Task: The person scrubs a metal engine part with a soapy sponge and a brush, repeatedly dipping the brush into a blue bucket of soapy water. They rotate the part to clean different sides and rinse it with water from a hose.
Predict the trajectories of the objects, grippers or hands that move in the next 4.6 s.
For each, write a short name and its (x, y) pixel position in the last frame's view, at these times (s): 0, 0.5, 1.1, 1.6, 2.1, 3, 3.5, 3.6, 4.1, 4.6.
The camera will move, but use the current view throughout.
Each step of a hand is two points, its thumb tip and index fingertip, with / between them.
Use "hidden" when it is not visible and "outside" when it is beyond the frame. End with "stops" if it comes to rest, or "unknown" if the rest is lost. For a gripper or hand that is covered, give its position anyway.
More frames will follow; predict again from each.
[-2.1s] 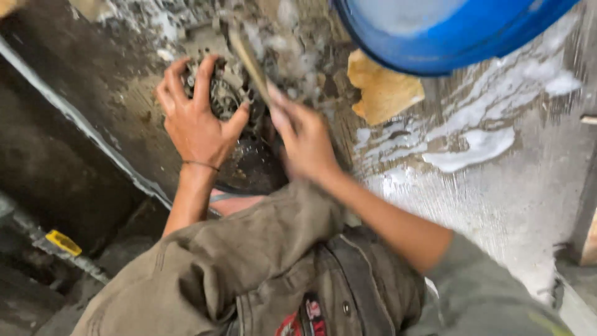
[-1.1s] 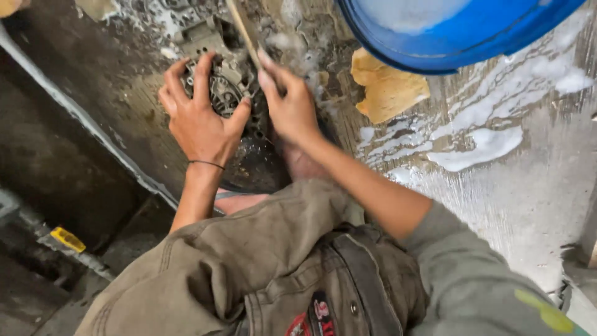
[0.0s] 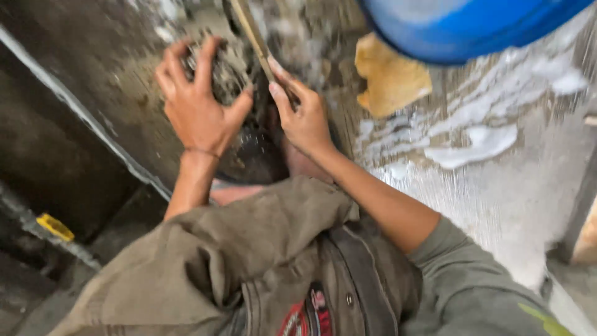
metal alternator: (224, 63) (229, 72) (232, 79) (227, 83) (206, 91) (231, 91) (228, 97) (225, 95) (227, 86) (224, 86)
wooden scrub brush: (257, 42) (259, 42) (254, 34) (313, 81) (319, 71) (318, 62) outside outside outside outside
left hand: (247, 88)/(217, 49) (253, 85)/(226, 50) (251, 91)/(223, 52) (225, 99)/(200, 49) (194, 111)/(167, 68) (240, 129)/(249, 84) (258, 137)/(242, 66) (260, 125)/(225, 54) (263, 117)/(218, 51) (262, 112)/(211, 49)
right hand: (270, 84)/(265, 63) (276, 87)/(274, 64) (273, 81)/(271, 60) (333, 121)/(330, 100) (326, 112)/(326, 81) (330, 110)/(334, 77) (477, 65)/(479, 17) outside (437, 3)/outside (494, 48)/outside

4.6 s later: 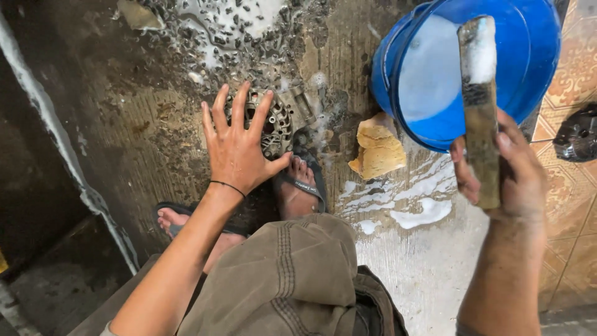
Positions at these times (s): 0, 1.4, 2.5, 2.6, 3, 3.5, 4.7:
wooden scrub brush: (479, 107) (287, 92) (294, 106) (305, 123) (307, 125) (297, 112) (269, 77)
left hand: (291, 150)/(272, 93) (294, 142)/(258, 86) (290, 137)/(254, 91) (291, 137)/(255, 87) (292, 139)/(260, 86) (288, 142)/(257, 92) (288, 147)/(260, 93)
right hand: (491, 137)/(474, 108) (305, 125)/(300, 103) (309, 145)/(306, 126) (318, 155)/(314, 136) (322, 157)/(318, 139) (311, 144)/(307, 124) (291, 105)/(284, 89)

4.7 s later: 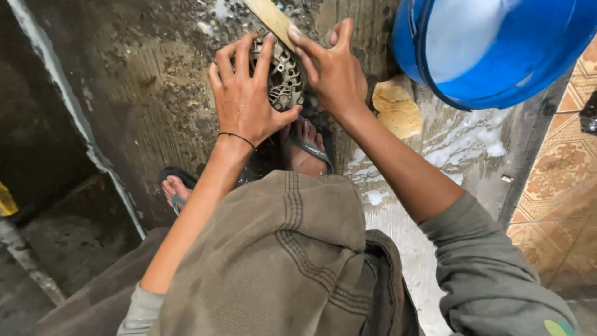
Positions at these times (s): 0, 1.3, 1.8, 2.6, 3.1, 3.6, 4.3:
metal alternator: (278, 75) (285, 81) (300, 78) (268, 74) (254, 76) (245, 71) (236, 75)
wooden scrub brush: (278, 22) (314, 22) (320, 49) (294, 48) (288, 34) (273, 29) (272, 49)
left hand: (296, 102)/(268, 37) (300, 111)/(281, 45) (310, 110)/(292, 47) (279, 112)/(246, 34) (267, 116)/(230, 41) (265, 105)/(225, 42) (262, 114)/(218, 45)
right hand: (301, 56)/(294, 36) (326, 59)/(323, 41) (333, 88)/(328, 70) (313, 77)/(305, 62) (299, 71)/(296, 53) (288, 72)/(284, 52) (288, 86)/(286, 74)

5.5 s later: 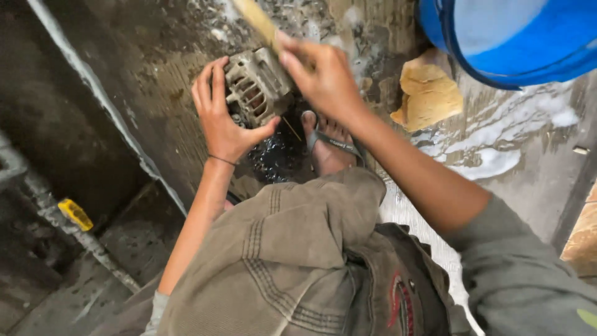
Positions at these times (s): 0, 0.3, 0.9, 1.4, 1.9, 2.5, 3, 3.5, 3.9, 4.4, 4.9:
metal alternator: (255, 89) (262, 88) (243, 89) (259, 89) (254, 90) (257, 93) (260, 95) (275, 86) (289, 83) (293, 83) (289, 71)
wooden scrub brush: (264, 26) (287, 42) (281, 68) (283, 31) (278, 58) (268, 49) (271, 37) (316, 59) (329, 77) (316, 38) (352, 79)
left hand: (281, 123)/(230, 67) (285, 125)/(236, 65) (275, 118)/(225, 59) (278, 124)/(226, 64) (279, 120)/(226, 62) (281, 119)/(229, 60) (284, 124)/(239, 60) (292, 114)/(264, 45) (314, 95)/(310, 42) (326, 90)/(311, 44) (317, 76)/(290, 31)
right hand: (303, 117)/(301, 102) (305, 71)/(302, 62) (303, 98)/(300, 83) (286, 68)/(284, 55) (298, 79)/(295, 65) (292, 63)/(287, 49) (289, 68)/(285, 51) (338, 88)/(336, 70) (353, 94)/(348, 80) (350, 70)/(344, 54) (360, 124)/(364, 87)

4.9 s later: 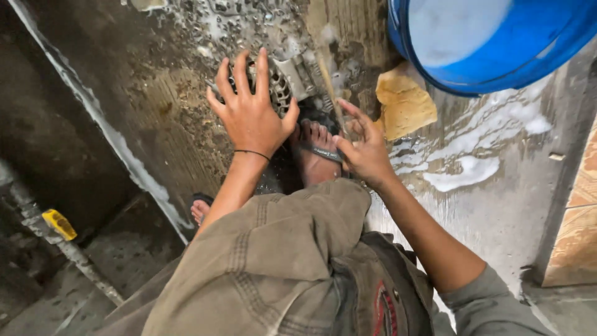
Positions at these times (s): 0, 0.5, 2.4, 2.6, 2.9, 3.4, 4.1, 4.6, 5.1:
metal alternator: (271, 86) (244, 88) (270, 98) (270, 98) (272, 96) (269, 92) (281, 103) (273, 95) (272, 96)
wooden scrub brush: (331, 93) (321, 30) (321, 30) (321, 30) (321, 30) (339, 30) (546, 15) (472, 1) (475, 8)
left hand: (294, 90)/(265, 49) (269, 100)/(221, 54) unknown
right hand: (336, 135)/(338, 100) outside outside (319, 0)/outside (320, 81)/(332, 41) (345, 84)/(352, 58) (536, 92)/(545, 56) (488, 41)/outside (498, 52)/(481, 5)

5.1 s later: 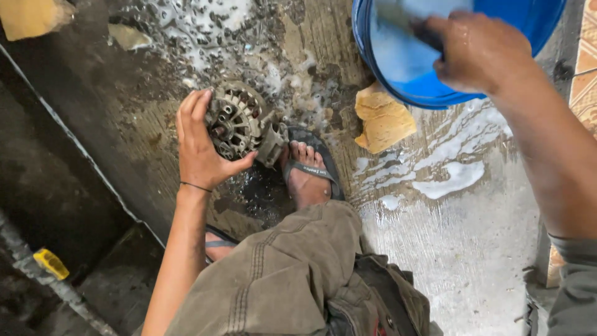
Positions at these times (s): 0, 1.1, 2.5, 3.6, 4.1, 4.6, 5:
metal alternator: (236, 121) (237, 119) (235, 123) (228, 128) (203, 127) (207, 126) (215, 134)
wooden scrub brush: (415, 26) (489, 102) (282, 125) (263, 115) (249, 131) (240, 119) (233, 124)
left hand: (255, 146)/(209, 94) (264, 130)/(219, 90) (263, 138)/(226, 89) (252, 143)/(210, 96) (228, 147)/(173, 101) (224, 149)/(168, 106) (227, 155)/(170, 113)
right hand: (440, 65)/(419, 24) (453, 157)/(492, 126) (291, 136)/(283, 120) (279, 137)/(274, 118) (264, 149)/(256, 131) (261, 141)/(253, 125) (257, 139)/(247, 125)

